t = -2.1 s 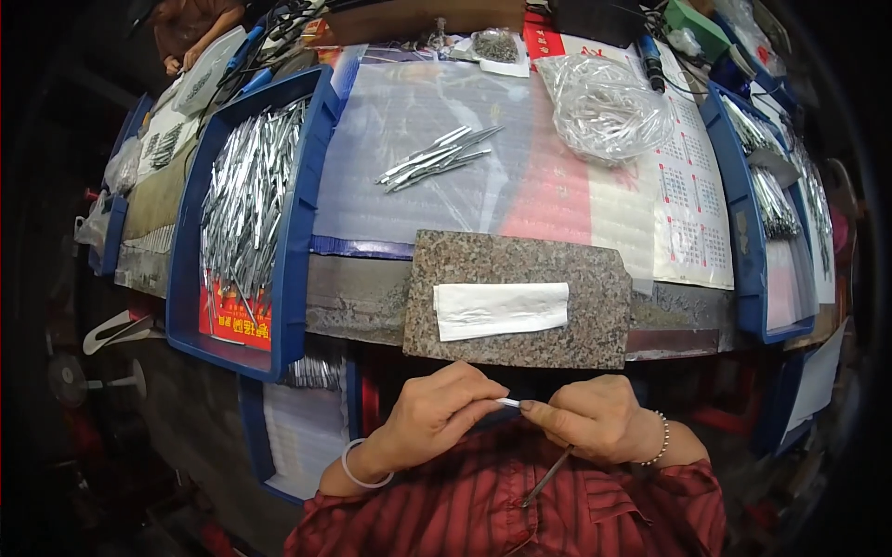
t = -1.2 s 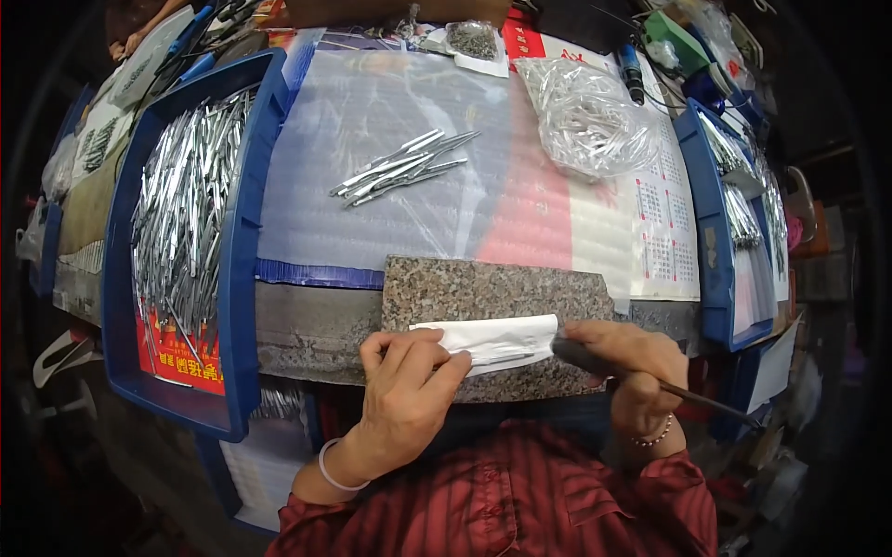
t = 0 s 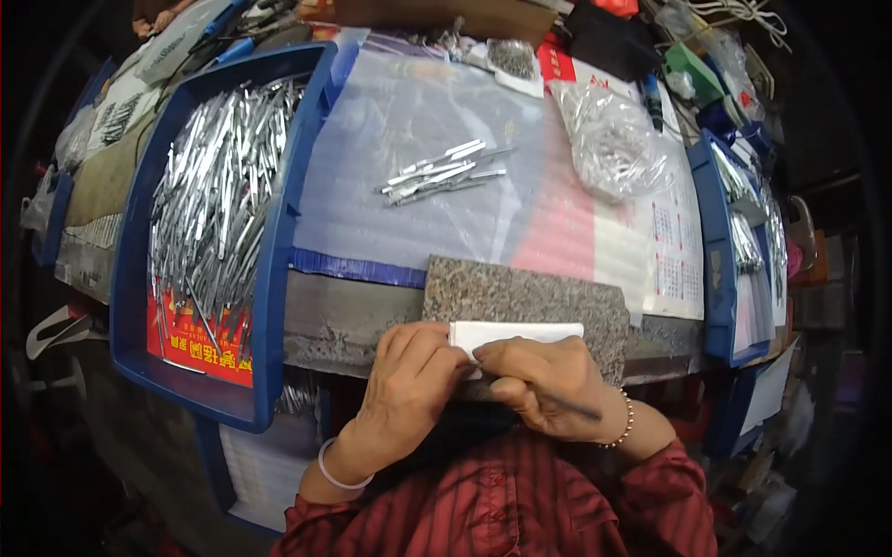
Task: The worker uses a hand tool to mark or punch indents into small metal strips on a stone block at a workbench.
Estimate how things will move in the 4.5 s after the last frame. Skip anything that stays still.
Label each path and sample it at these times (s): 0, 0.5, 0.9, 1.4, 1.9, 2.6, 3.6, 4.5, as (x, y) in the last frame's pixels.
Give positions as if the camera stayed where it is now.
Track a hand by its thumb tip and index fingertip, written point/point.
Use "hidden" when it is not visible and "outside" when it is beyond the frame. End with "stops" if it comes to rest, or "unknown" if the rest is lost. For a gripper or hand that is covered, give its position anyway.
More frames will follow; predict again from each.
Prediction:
small hammer with thin dark handle: (548, 394) (627, 369) (604, 388) (574, 405) (521, 420) (481, 459) (497, 469) (535, 452)
thin silver metal strip: (475, 365) (501, 356) (510, 427) (485, 437) (365, 424) hidden hidden hidden
left hand: (460, 365)/(462, 356) (447, 366)/(449, 360) (451, 439)/(452, 439) (439, 451)/(443, 440) (347, 448)/(347, 444) (354, 544)/(350, 540) outside (403, 155)/(397, 141)
right hand: (484, 387)/(502, 371) (587, 364)/(580, 356) (561, 414)/(545, 400) (525, 427)/(518, 418) (489, 441)/(481, 420) (483, 468)/(471, 453) (503, 469)/(494, 455) (531, 467)/(525, 451)

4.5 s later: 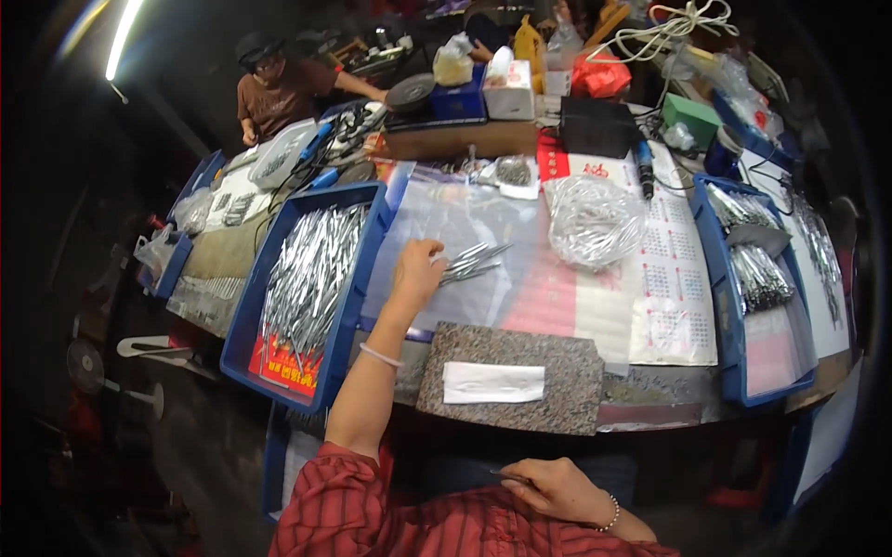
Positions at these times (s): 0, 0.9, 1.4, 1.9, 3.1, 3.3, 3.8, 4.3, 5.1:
small hammer with thin dark handle: (514, 478) (602, 417) (609, 221) (599, 205) (473, 284) (470, 32) outside (489, 32) (512, 192)
thin silver metal strip: hidden (510, 444) (482, 448) (477, 453) (431, 405) (424, 390) (416, 372) (417, 389) (433, 395)
plastic bag with pale yellow contents: (453, 63) (453, 63) (453, 63) (453, 63) (453, 63) (453, 63) (469, 22) (470, 69) (472, 70)
left hand: (443, 259)/(440, 250) (502, 450)/(506, 435) (462, 431)/(470, 430) (462, 437)/(470, 431) (412, 391)/(419, 388) (401, 380)/(405, 378) (395, 368)/(398, 364) (398, 379)/(401, 376) (411, 383)/(416, 381)
right hand: (508, 490)/(507, 476) (547, 443)/(545, 437) (606, 250)/(609, 244) (595, 223)/(598, 219) (448, 308)/(434, 272) (462, 63)/(481, 15) (481, 8)/(493, 4) (476, 53)/(486, 43) (521, 179)/(520, 173)

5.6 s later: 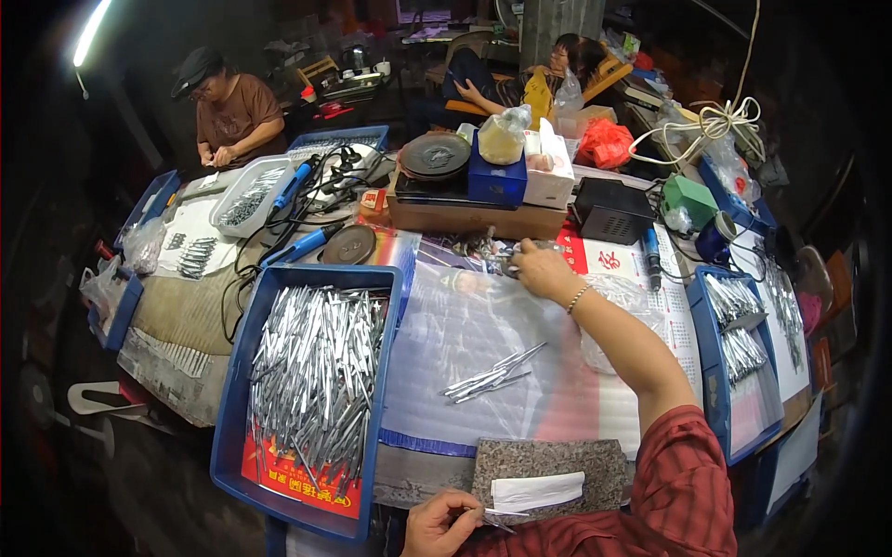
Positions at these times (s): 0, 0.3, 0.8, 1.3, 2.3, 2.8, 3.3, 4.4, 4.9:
small hammer with thin dark handle: (513, 267) (514, 261) (469, 298) (466, 273) (477, 241) (460, 271) (351, 231) (476, 276) (487, 373)
thin silver metal strip: (499, 517) (485, 515) (485, 506) (490, 506) (487, 509) (490, 508) (474, 513) (505, 516) (503, 511)
left hand: (474, 510)/(479, 506) (464, 507)/(468, 503) (464, 504)/(468, 502) (471, 504)/(476, 500) (467, 505)/(471, 502) (470, 504)/(474, 501) (450, 505)/(453, 504) (479, 511)/(482, 506) (476, 507)/(480, 504)
right hand: (523, 271)/(520, 268) (526, 271)/(525, 266) (483, 313)/(480, 308) (476, 288)/(480, 274) (494, 257)/(492, 247) (471, 273)/(476, 266) (373, 248)/(374, 241) (483, 290)/(490, 267) (511, 365)/(509, 357)

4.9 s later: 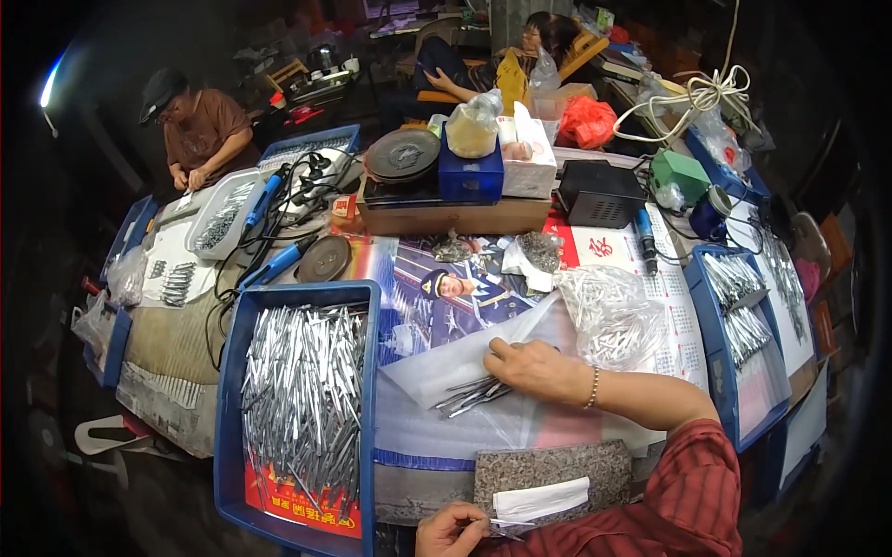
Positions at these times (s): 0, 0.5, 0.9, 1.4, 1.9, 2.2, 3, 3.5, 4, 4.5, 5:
small hammer with thin dark handle: (482, 380) (469, 375) (477, 332) (475, 299) (476, 298) (477, 259) (436, 289) (476, 264) (459, 254) (482, 240) (458, 298)
thin silver metal strip: (507, 525) (508, 524) (502, 521) (485, 505) (479, 481) (475, 464) hidden hidden hidden hidden hidden
translucent white foam sheet: (488, 387) (481, 388) (474, 390) (473, 383) (472, 384) (472, 381) (480, 373) (451, 383) (473, 390) stops
left hand: (480, 522)/(484, 519) (481, 521)/(485, 518) (479, 517)/(483, 514) (466, 497)/(469, 494) (451, 464)/(457, 461) (445, 442)/(453, 441) (433, 354)/(421, 322) (423, 333)/(415, 305) (464, 428)/(466, 411) (466, 427)/(468, 410) (472, 435)/(475, 416)
right hand: (506, 370)/(503, 362) (501, 370)/(500, 359) (493, 348)/(497, 337) (496, 311)/(496, 304) (491, 306)/(495, 304) (482, 299)/(488, 294) (455, 297)/(460, 293) (474, 298)/(480, 300) (459, 285)/(474, 286) (474, 273)/(481, 275) (483, 318)/(483, 308)

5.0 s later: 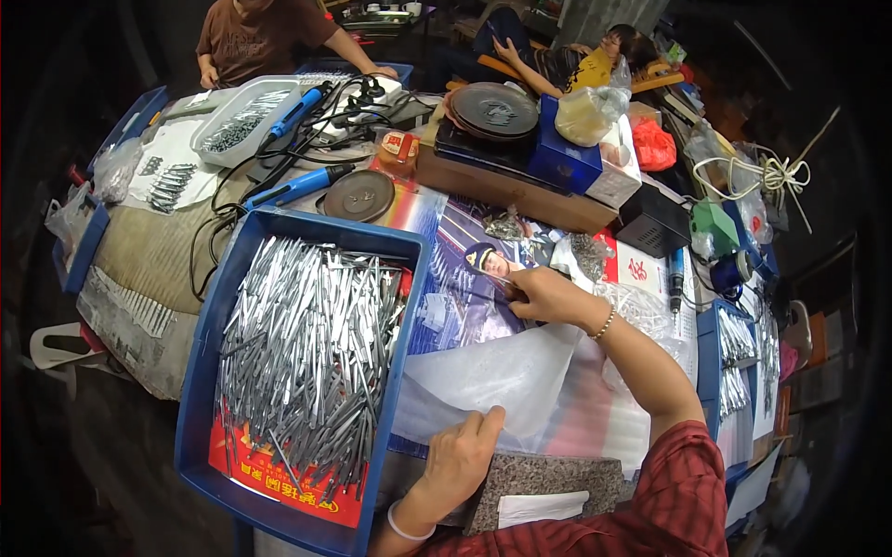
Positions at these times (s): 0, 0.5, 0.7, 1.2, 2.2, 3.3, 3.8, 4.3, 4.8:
small hammer with thin dark handle: (495, 278) (546, 232) (528, 231) (478, 253) (363, 144) (418, 141) (462, 221) (566, 393) (562, 253)
translucent white foam sheet: (509, 390) (510, 386) (509, 385) (509, 385) (504, 389) (506, 390) (507, 387) (508, 388) (511, 367)
left hand: (487, 431)/(499, 413) (488, 431)/(500, 414) (487, 431)/(499, 414) (488, 432)/(501, 414) (492, 433)/(504, 417) (486, 439)/(501, 422) (491, 436)/(504, 417) (490, 439)/(502, 417) (517, 391)/(531, 353)
right hand: (517, 307)/(517, 296) (541, 254)/(542, 265) (514, 256)/(522, 268) (496, 279)/(502, 273) (372, 179)/(378, 175) (422, 193)/(426, 185) (466, 270)/(459, 242) (579, 398)/(574, 376) (560, 265)/(573, 234)

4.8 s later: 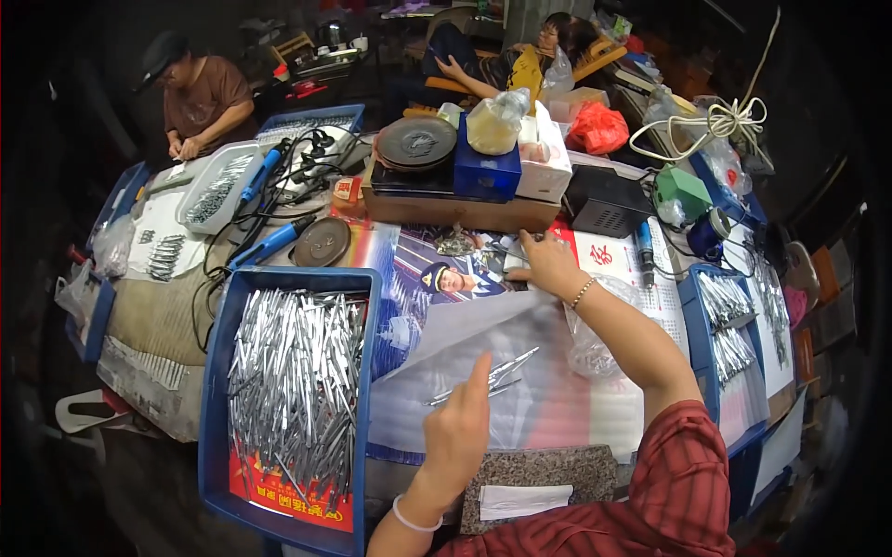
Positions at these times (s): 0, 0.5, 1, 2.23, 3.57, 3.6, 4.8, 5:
small hammer with thin dark handle: (519, 256) (553, 224) (495, 250) (463, 221) (590, 555) (591, 551) outside outside
thin silver metal strip: hidden hidden hidden (467, 530) outside outside (539, 541) (535, 542)
white packet of tiny metal rivets: (527, 260) (560, 258) (519, 261) (506, 271) (538, 283) stops
left hand: (477, 392)/(480, 356) (439, 327)/(427, 291) (436, 300)/(427, 280) (474, 494)/(478, 471) outside/(527, 546) outside/(524, 542) (529, 534)/(529, 525) (524, 532)/(525, 525)
right hand: (518, 268)/(526, 236) (569, 240)/(566, 230) (514, 255)/(510, 245) (476, 242)/(478, 237) outside outside (549, 555)/(548, 540) outside/(541, 544)

